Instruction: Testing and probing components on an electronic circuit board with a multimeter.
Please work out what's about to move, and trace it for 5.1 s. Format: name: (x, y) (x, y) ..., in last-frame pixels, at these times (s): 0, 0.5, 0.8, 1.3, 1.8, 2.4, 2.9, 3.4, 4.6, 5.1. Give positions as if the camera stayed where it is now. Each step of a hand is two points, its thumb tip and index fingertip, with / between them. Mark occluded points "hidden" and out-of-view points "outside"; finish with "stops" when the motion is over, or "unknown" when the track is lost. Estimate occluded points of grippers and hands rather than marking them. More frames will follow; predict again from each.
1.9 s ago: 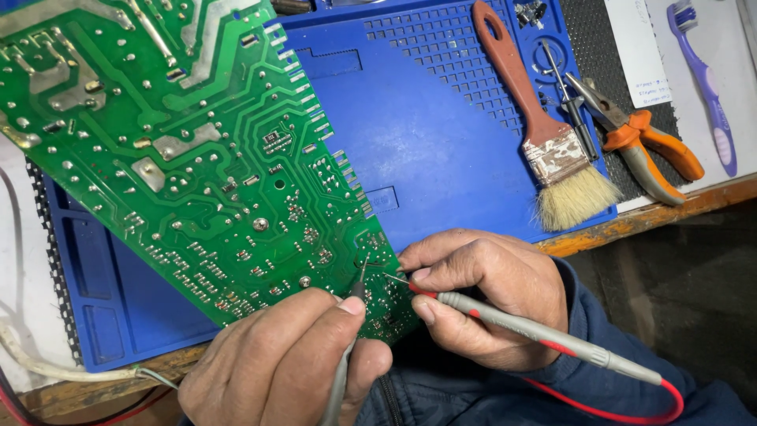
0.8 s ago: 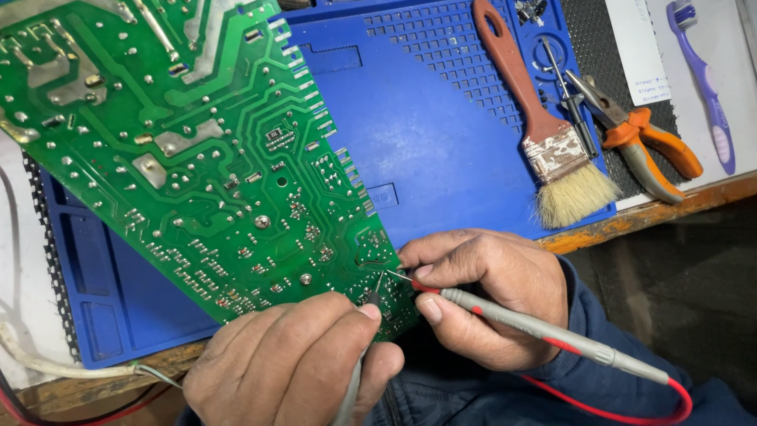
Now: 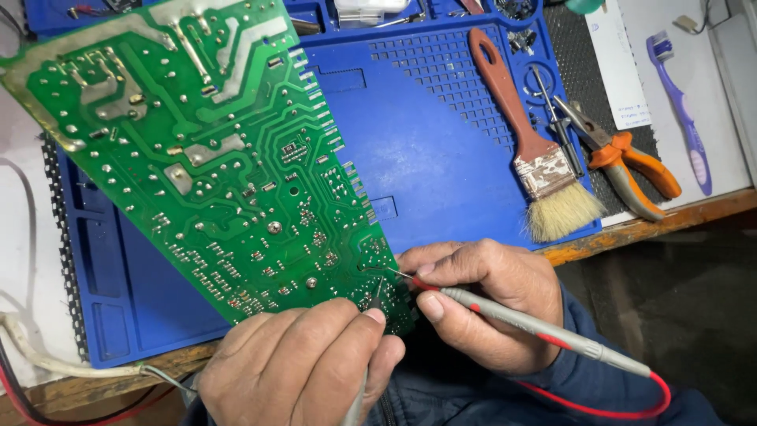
green circuit board: (237, 178) (238, 179) (235, 178) (235, 198) (275, 234) (278, 233) (276, 240) (270, 248) (198, 276) (201, 242)
red-tipped multimeter probe with red lead: (526, 323) (529, 293) (523, 294) (496, 318) (482, 363) (459, 380) (462, 386) (459, 375) (504, 318) (382, 208)
black-tipped multimeter probe with black lead: (357, 400) (346, 405) (339, 405) (304, 423) outside (253, 318) (237, 354) (310, 269) outside outside
left hand: (394, 341)/(373, 316) (386, 337)/(369, 317) (385, 334)/(368, 317) (373, 330)/(352, 316) (348, 380)/(337, 352) (341, 326)/(316, 325) (375, 318)/(250, 339) (352, 345)/(373, 289) (169, 425)/(64, 305) outside/(7, 277)
right hand: (425, 300)/(425, 282) (435, 271)/(432, 247) (430, 262)/(413, 234) (407, 298)/(391, 251) (381, 346)/(378, 313) (349, 374)/(356, 339) (349, 379)/(341, 339) (350, 367)/(347, 336) (405, 250)/(395, 200) (291, 189)/(336, 100)

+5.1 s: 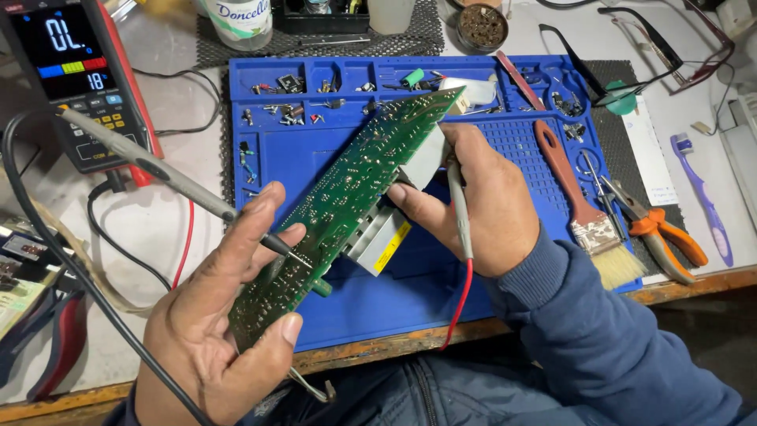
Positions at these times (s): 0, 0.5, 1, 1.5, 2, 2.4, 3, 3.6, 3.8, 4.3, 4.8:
green circuit board: (349, 213) (389, 228) (415, 243) (396, 236) (391, 231) (388, 230) stops
red-tipped multimeter probe with red lead: (459, 211) (534, 253) (546, 273) (562, 283) (542, 324) (429, 330) (429, 326) (433, 326) stops
black-tipped multimeter probe with black lead: (172, 178) (239, 172) (298, 179) (291, 179) (294, 178) (294, 179) (288, 185) stops
left hand: (290, 322)/(268, 206) (302, 310)/(304, 203) (316, 281)/(332, 194) (290, 266)/(319, 182) (286, 263)/(322, 182) (287, 262)/(319, 181) (284, 265)/(317, 185) stops
right hand: (397, 193)/(433, 138) (448, 218)/(495, 192) (468, 242)/(523, 212) (502, 244)/(520, 195) (507, 321)/(529, 267) (367, 308)/(380, 280) (359, 291)/(376, 269) (360, 291)/(377, 270) (360, 291)/(377, 266) (359, 289)/(377, 270) (363, 291)/(379, 273)

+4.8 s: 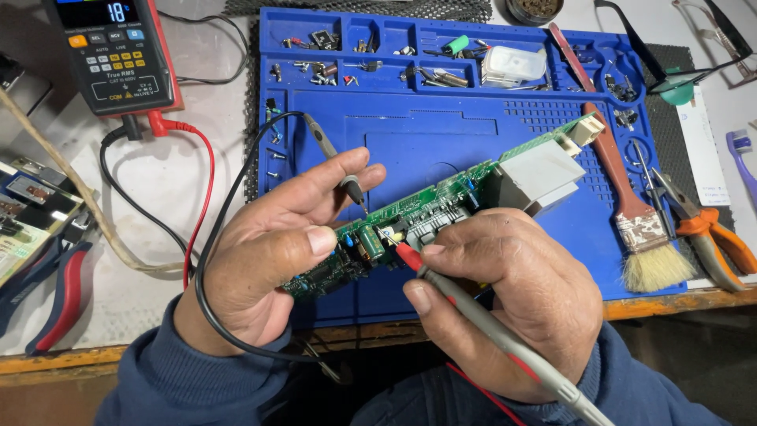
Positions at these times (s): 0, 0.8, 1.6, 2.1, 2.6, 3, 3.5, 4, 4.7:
red-tipped multimeter probe with red lead: (497, 334) (495, 334) (500, 335) (533, 317) (551, 304) (623, 269) (573, 281) (563, 275) (563, 275)
black-tipped multimeter probe with black lead: (334, 156) (334, 157) (334, 155) (341, 149) (344, 143) stops
left hand: (325, 241)/(365, 157) (324, 242)/(364, 157) (324, 241)/(363, 155) (322, 235)/(363, 154) (320, 229)/(361, 146) stops
right hand: (410, 281)/(432, 263) (406, 282)/(428, 259) (415, 285)/(439, 259) (451, 263)/(467, 238) (500, 280)/(526, 259) (562, 267)/(546, 213) (519, 273)/(510, 240) (510, 268)/(502, 235) (509, 268)/(503, 235)

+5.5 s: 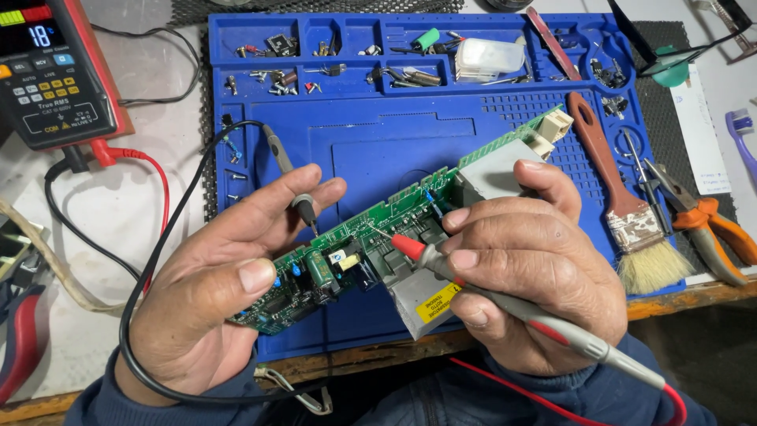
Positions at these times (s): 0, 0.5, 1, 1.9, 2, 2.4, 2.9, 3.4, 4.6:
right hand: (470, 303)/(460, 270) (470, 301)/(461, 269) (465, 312)/(458, 270) (465, 311)/(461, 272) (463, 312)/(462, 271) (461, 306)/(460, 270) (461, 315)/(454, 269) (455, 304)/(452, 272) (460, 317)/(448, 273)

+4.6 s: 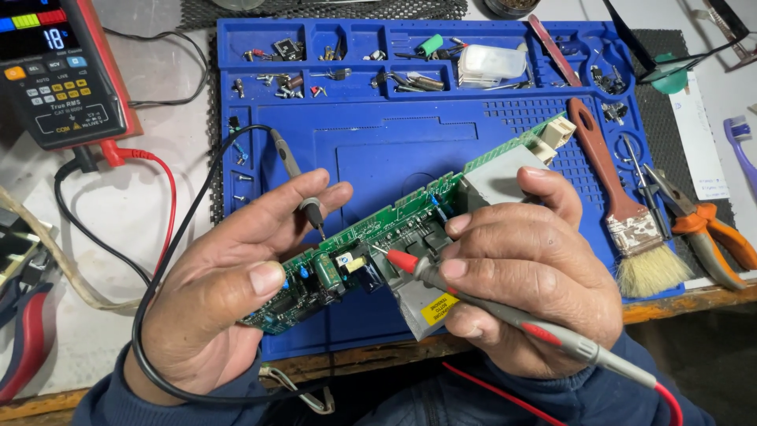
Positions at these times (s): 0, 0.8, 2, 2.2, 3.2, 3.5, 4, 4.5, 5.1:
black-tipped multimeter probe with black lead: (297, 178) (313, 172) (303, 173) stops
left hand: (270, 275)/(320, 178) (287, 270)/(327, 177) (277, 273)/(322, 176) stops
right hand: (461, 320)/(449, 276) (456, 321)/(449, 276) (457, 312)/(451, 271) (450, 316)/(446, 274) (451, 316)/(449, 271) (450, 315)/(448, 270) (454, 313)/(453, 270) (447, 309)/(447, 267) (446, 313)/(443, 268)

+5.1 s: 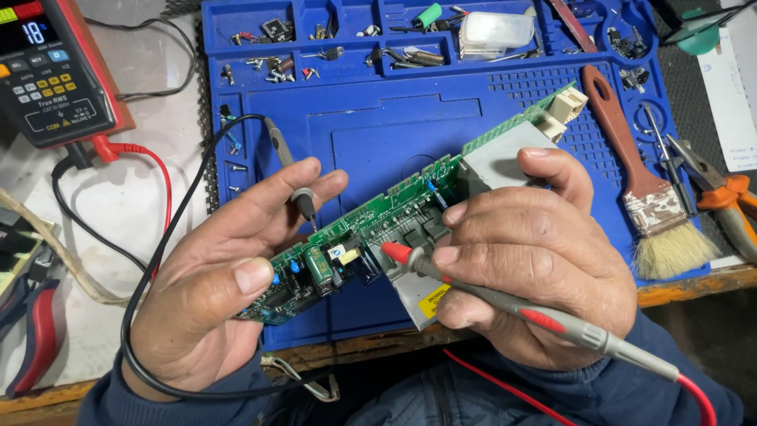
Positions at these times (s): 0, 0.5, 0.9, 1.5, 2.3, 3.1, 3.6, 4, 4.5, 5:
green circuit board: (395, 227) (396, 228) (396, 227) (398, 228) (402, 245) (403, 256) (403, 251) (407, 248) stops
red-tipped multimeter probe with red lead: (524, 310) (528, 310) (527, 310) (527, 312) outside (546, 358) (562, 389) (557, 376) (555, 388) (567, 385)
black-tipped multimeter probe with black lead: (290, 167) (290, 168) (290, 167) (292, 167) (301, 187) (334, 226) (334, 220) (339, 218) stops
left hand: (262, 273)/(311, 165) (261, 273)/(310, 167) (263, 272)/(310, 166) (262, 274)/(313, 167) (273, 289)/(322, 180) (308, 287)/(343, 177) (301, 290)/(342, 161) (301, 291)/(347, 170) (302, 293)/(346, 176) (295, 289)/(343, 179)
right hand: (445, 310)/(442, 262) (448, 313)/(447, 261) (444, 310)/(447, 261) (447, 311)/(445, 264) outside/(585, 413) (527, 390)/(528, 389) outside/(511, 402) (524, 408)/(507, 383) (526, 423)/(505, 399) (533, 413)/(515, 390)

